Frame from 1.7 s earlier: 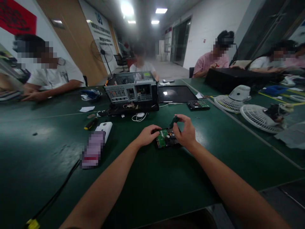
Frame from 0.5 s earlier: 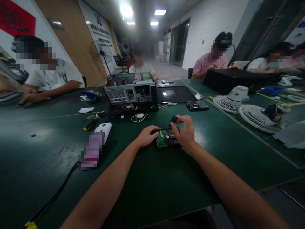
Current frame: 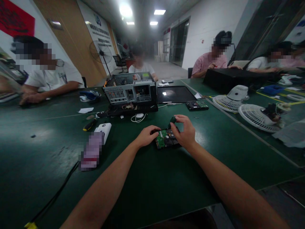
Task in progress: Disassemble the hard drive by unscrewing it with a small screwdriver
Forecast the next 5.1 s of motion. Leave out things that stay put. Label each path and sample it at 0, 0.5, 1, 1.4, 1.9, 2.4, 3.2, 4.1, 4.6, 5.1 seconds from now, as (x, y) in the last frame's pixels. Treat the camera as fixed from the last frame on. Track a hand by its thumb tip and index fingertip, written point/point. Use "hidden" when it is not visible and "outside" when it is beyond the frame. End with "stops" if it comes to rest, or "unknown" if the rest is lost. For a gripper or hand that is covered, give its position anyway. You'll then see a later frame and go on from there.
small screwdriver with dark green handle: (173, 121) (173, 121) (173, 121) (172, 122) (173, 120) (173, 122) (191, 122) (189, 132) (184, 141) (201, 121)
left hand: (158, 133)/(161, 130) (158, 133)/(161, 130) (158, 133)/(161, 130) (158, 133)/(161, 129) (158, 133)/(161, 129) (158, 133)/(161, 130) (166, 147)/(164, 128) (160, 137)/(159, 122) (161, 128)/(160, 125) (177, 150)/(170, 126)
right hand: (173, 124)/(176, 119) (174, 124)/(176, 118) (174, 124)/(176, 117) (173, 125)/(175, 117) (172, 125)/(176, 117) (171, 124)/(176, 116) (188, 124)/(186, 122) (188, 137)/(182, 135) (181, 150)/(182, 149) (199, 122)/(200, 120)

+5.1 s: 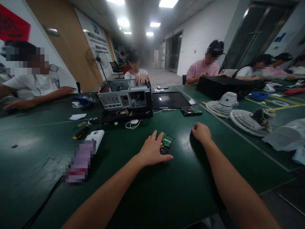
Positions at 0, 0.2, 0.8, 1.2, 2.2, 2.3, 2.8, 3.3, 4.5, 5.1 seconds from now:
black hard drive with green circuit board: (165, 144) (165, 144) (163, 141) stops
small screwdriver with dark green handle: (195, 127) (195, 126) (195, 127) (193, 128) (178, 135) (177, 137) (176, 137) (176, 136) (185, 126) (182, 128)
left hand: (171, 158)/(164, 133) (170, 156)/(165, 132) (165, 152)/(163, 133) stops
right hand: (193, 128)/(195, 126) (194, 126)/(194, 123) (194, 126)/(194, 126) (191, 126)/(192, 127) (172, 138)/(172, 139) (171, 139)/(171, 139) (171, 139)/(171, 139) (171, 139)/(170, 140) (190, 119)/(184, 123) (187, 121)/(183, 124)

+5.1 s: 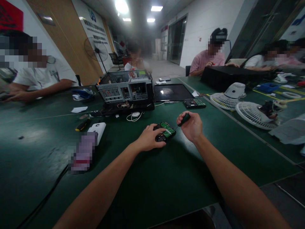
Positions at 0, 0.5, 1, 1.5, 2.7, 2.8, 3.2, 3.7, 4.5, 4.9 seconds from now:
right hand: (190, 112)/(185, 116) (182, 114)/(179, 118) (185, 114)/(180, 117) (184, 114)/(179, 116) (187, 113)/(181, 116) (186, 113)/(182, 116) (186, 114)/(181, 116) (185, 114)/(183, 115) (184, 115)/(182, 116) (187, 114)/(180, 116)

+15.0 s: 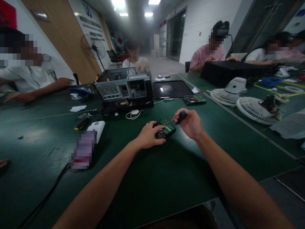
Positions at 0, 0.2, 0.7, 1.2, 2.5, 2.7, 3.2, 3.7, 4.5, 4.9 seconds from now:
small screwdriver with dark green handle: (181, 117) (179, 118) (182, 117) (178, 118) (199, 115) (196, 116) (195, 114) (194, 116) (174, 125) (175, 125)
right hand: (186, 110)/(180, 114) (184, 111)/(181, 113) (187, 109)/(180, 113) (183, 112)/(179, 112) (198, 115)/(198, 111) (196, 117)/(196, 112) (194, 116)/(194, 111) (193, 117)/(192, 116) (170, 126)/(170, 126) (171, 125)/(171, 125)

